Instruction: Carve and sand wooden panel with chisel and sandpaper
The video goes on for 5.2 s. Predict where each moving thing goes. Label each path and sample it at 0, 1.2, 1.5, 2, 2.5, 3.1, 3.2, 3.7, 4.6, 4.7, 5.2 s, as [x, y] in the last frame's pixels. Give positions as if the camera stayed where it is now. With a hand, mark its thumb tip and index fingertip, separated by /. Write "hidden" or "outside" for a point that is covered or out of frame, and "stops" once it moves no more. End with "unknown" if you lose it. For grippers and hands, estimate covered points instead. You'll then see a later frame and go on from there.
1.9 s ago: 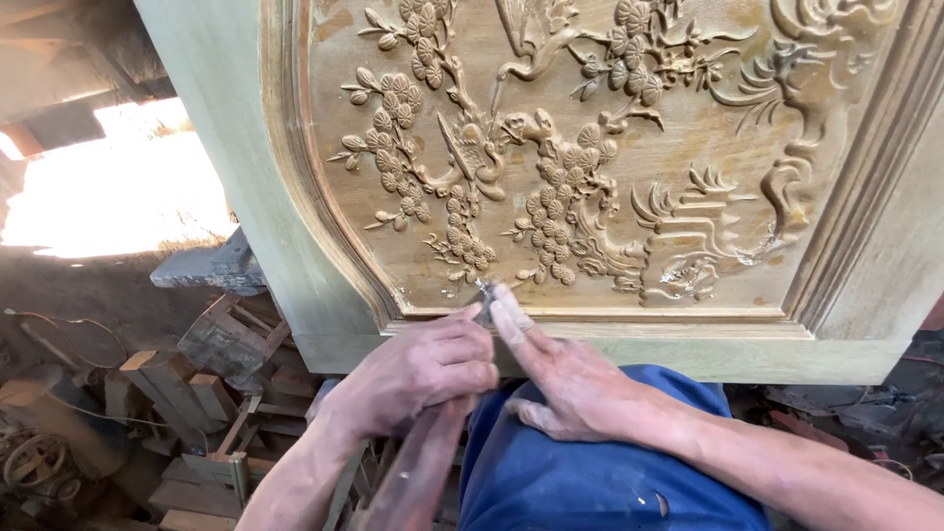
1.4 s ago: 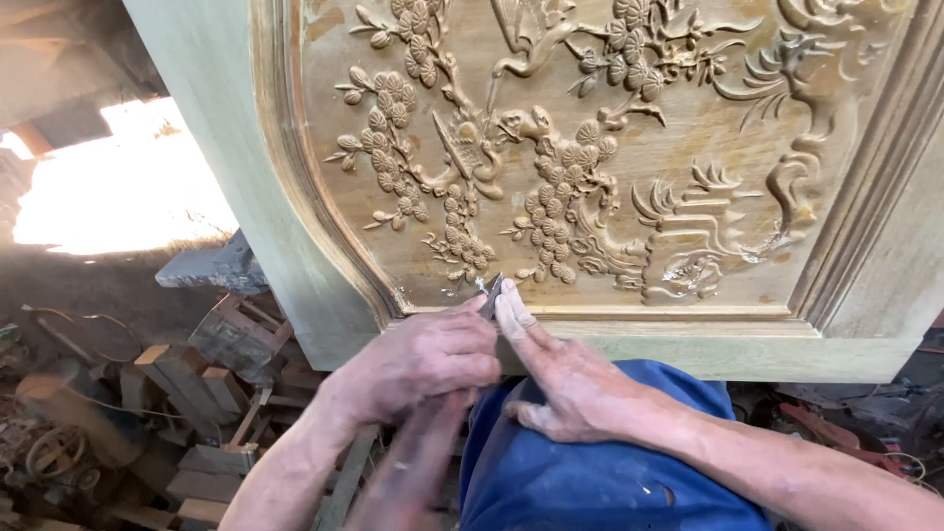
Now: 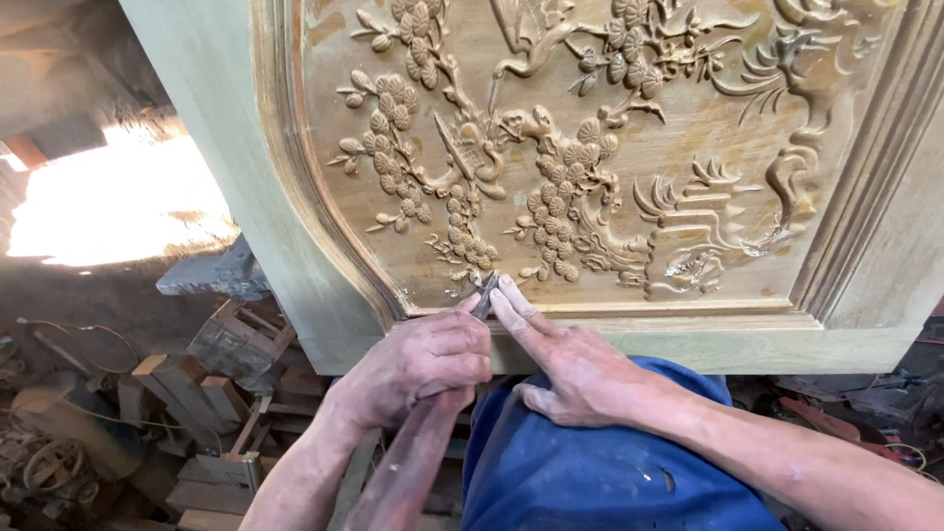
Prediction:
chisel with dark reddish wooden handle: [445, 383] [484, 393] [486, 398] [489, 397] [501, 405] [497, 437] [498, 436] [471, 452] [291, 302] [315, 309] [361, 311]
left hand: [482, 382]/[489, 379] [524, 397]/[534, 391] [528, 393]/[535, 396] [523, 392]/[533, 391] [547, 410]/[539, 402] [527, 460]/[530, 442] [527, 455]/[529, 442] [500, 458]/[509, 452] [324, 287]/[323, 289] [336, 290]/[334, 284] [411, 435]/[321, 393]
right hand: [528, 391]/[494, 297] [554, 399]/[529, 302] [550, 404]/[527, 308] [553, 403]/[527, 305] [558, 407]/[542, 309] [588, 315]/[599, 237] [581, 314]/[597, 243] [601, 285]/[597, 257] [422, 269]/[376, 230] [415, 270]/[352, 226] [357, 254]/[338, 232]

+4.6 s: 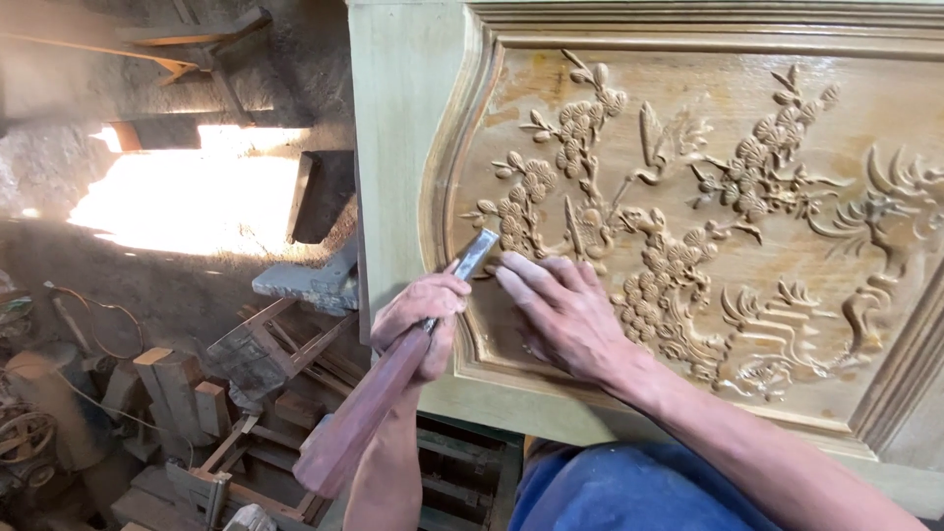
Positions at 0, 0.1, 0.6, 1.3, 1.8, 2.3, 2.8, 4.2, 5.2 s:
chisel with dark reddish wooden handle: [425, 322] [434, 332] [470, 343] [467, 355] [480, 347] [490, 348] [495, 349] [459, 350] [532, 219]
left hand: [456, 314]/[453, 316] [457, 320]/[456, 314] [498, 470]/[425, 410] [469, 440]/[457, 431] [506, 458]/[473, 419] [524, 461]/[486, 423] [535, 466]/[493, 423] [491, 420]/[454, 413] [531, 332]/[508, 303]
right hand: [525, 319]/[503, 276] [515, 318]/[482, 268] [477, 293]/[471, 271] [480, 310]/[470, 288] [493, 296]/[485, 266] [492, 296]/[487, 266] [493, 297]/[486, 268] [447, 307]/[459, 271] [561, 136]/[558, 112]

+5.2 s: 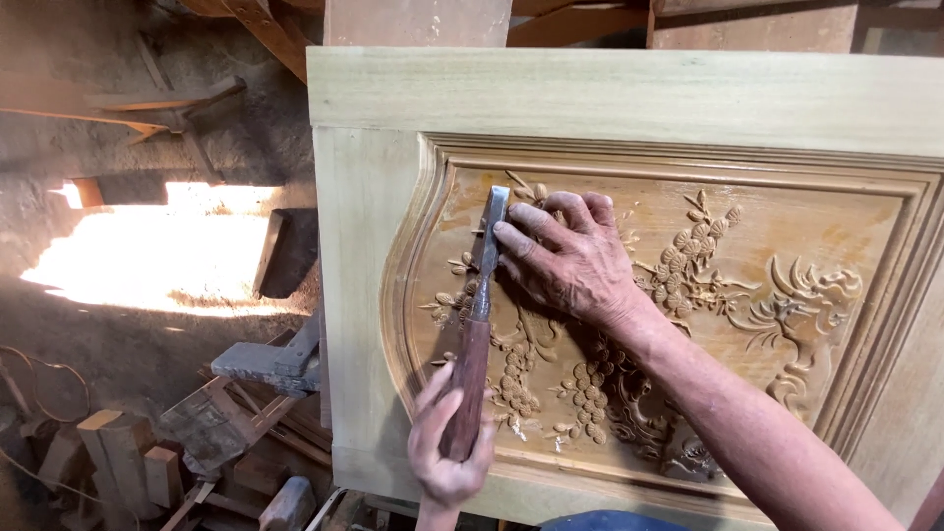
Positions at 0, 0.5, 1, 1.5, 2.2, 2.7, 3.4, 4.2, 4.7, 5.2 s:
chisel with dark reddish wooden handle: [479, 313] [485, 308] [486, 303] [486, 308] [487, 299] [481, 300] [419, 417] [417, 382] [403, 385] [516, 388]
left hand: [482, 420]/[457, 398] [492, 418]/[470, 387] [493, 411]/[470, 382] [493, 416]/[471, 385] [498, 401]/[477, 373] [493, 397]/[473, 374] [432, 518]/[409, 492] [419, 474]/[401, 450] [413, 485]/[389, 465] [497, 507]/[474, 457]
right hand: [499, 247]/[495, 227] [503, 243]/[495, 226] [505, 247]/[496, 223] [503, 241]/[495, 226] [505, 240]/[495, 217] [500, 244]/[491, 216] [501, 245]/[494, 217] [500, 245]/[493, 218] [512, 246]/[501, 203] [691, 313]/[731, 240]

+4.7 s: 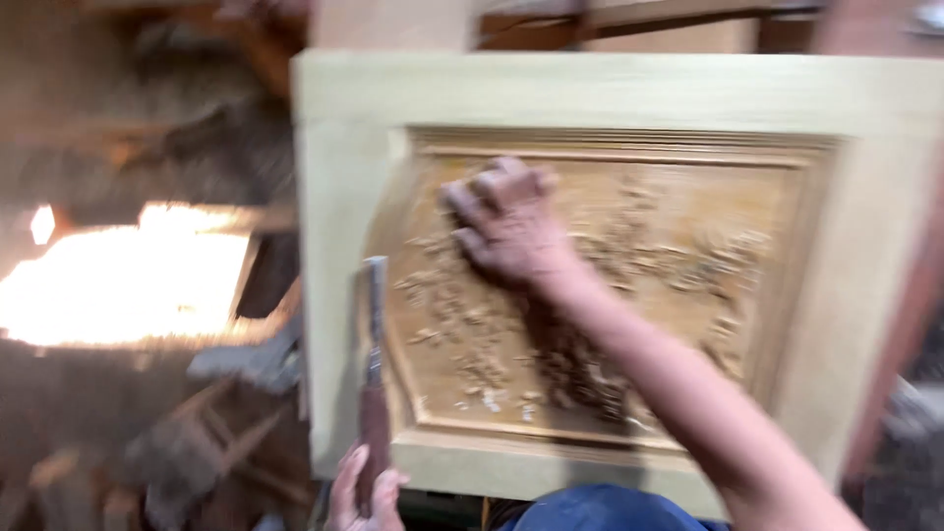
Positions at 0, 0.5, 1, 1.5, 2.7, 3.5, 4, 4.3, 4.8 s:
chisel with dark reddish wooden handle: [375, 376] [495, 368] [634, 321] [764, 352] [865, 8] stops
small folded blue sandpaper: hidden hidden [911, 4] [911, 4] outside [773, 313] [779, 380] [784, 326] [792, 233]
left hand: [389, 474]/[365, 455] [469, 479]/[445, 435] [587, 420]/[569, 394] [695, 454]/[703, 430] [919, 18]/outside [775, 332]/[764, 326] [775, 394]/[770, 374] [790, 166]/[772, 172] [782, 227]/[774, 216]
right hand: [462, 231]/[449, 193] [620, 277]/[642, 211] [661, 406]/[676, 349] [739, 437]/[723, 352] [908, 184]/[916, 178] [920, 187]/[924, 181] [922, 180]/[926, 176] [924, 184]/[926, 178] outside/[943, 175]

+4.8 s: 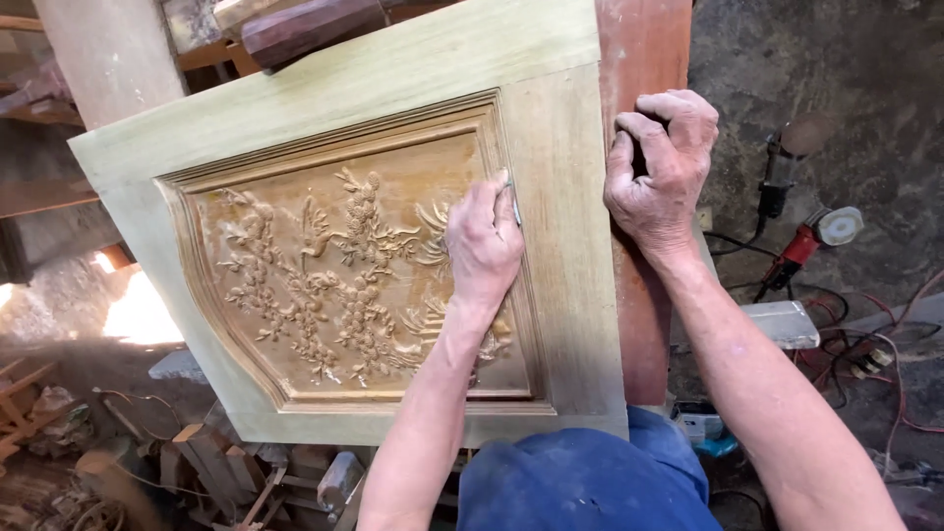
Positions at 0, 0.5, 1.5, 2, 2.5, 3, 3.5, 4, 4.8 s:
small folded blue sandpaper: [512, 199] [490, 156] [447, 71] [476, 139] [497, 189] [520, 283] [546, 386] [523, 426] [419, 413]
left hand: [506, 193]/[507, 180] [493, 161]/[499, 128] [525, 293]/[531, 273] unknown
right hand: [629, 129]/[619, 122] [627, 128]/[616, 119] [603, 52]/[591, 43] [668, 206]/[668, 198] [666, 451]/[674, 444] [644, 467]/[655, 450] [700, 499]/[703, 485] [721, 500]/[730, 490] [605, 474]/[613, 460]

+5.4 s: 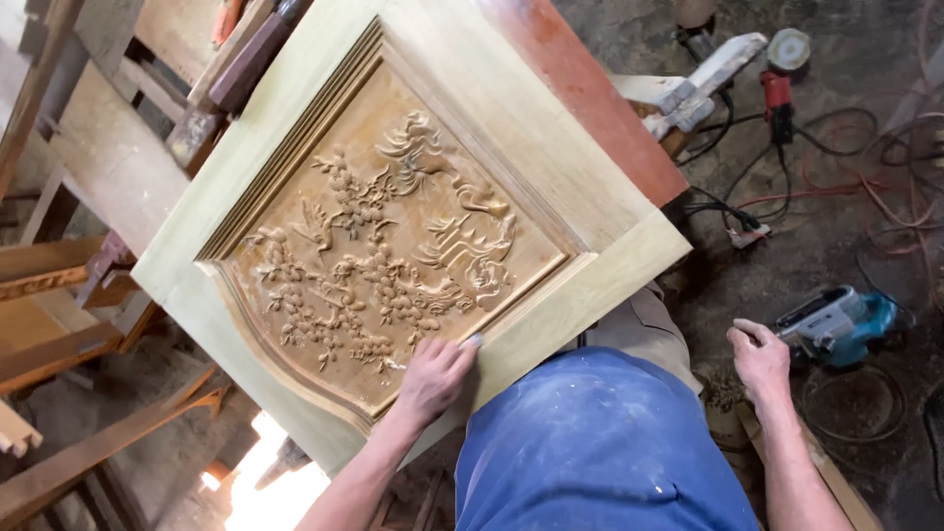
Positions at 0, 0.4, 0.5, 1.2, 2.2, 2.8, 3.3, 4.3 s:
small folded blue sandpaper: [474, 341] [471, 297] [482, 274] [471, 237] [455, 258] [475, 225] [472, 216] [512, 333]
left hand: [465, 353]/[478, 338] [466, 305]/[471, 287] [475, 282]/[478, 268] [466, 260]/[469, 246] [444, 267]/[452, 257] [456, 239]/[468, 231] [452, 228]/[462, 221] [506, 350]/[503, 326]
right hand: [731, 333]/[730, 323] [701, 319]/[699, 308] [700, 320]/[698, 310] [710, 294]/[708, 282] [601, 213]/[618, 171] [604, 213]/[621, 172] [601, 213]/[620, 175] [518, 325]/[511, 327]

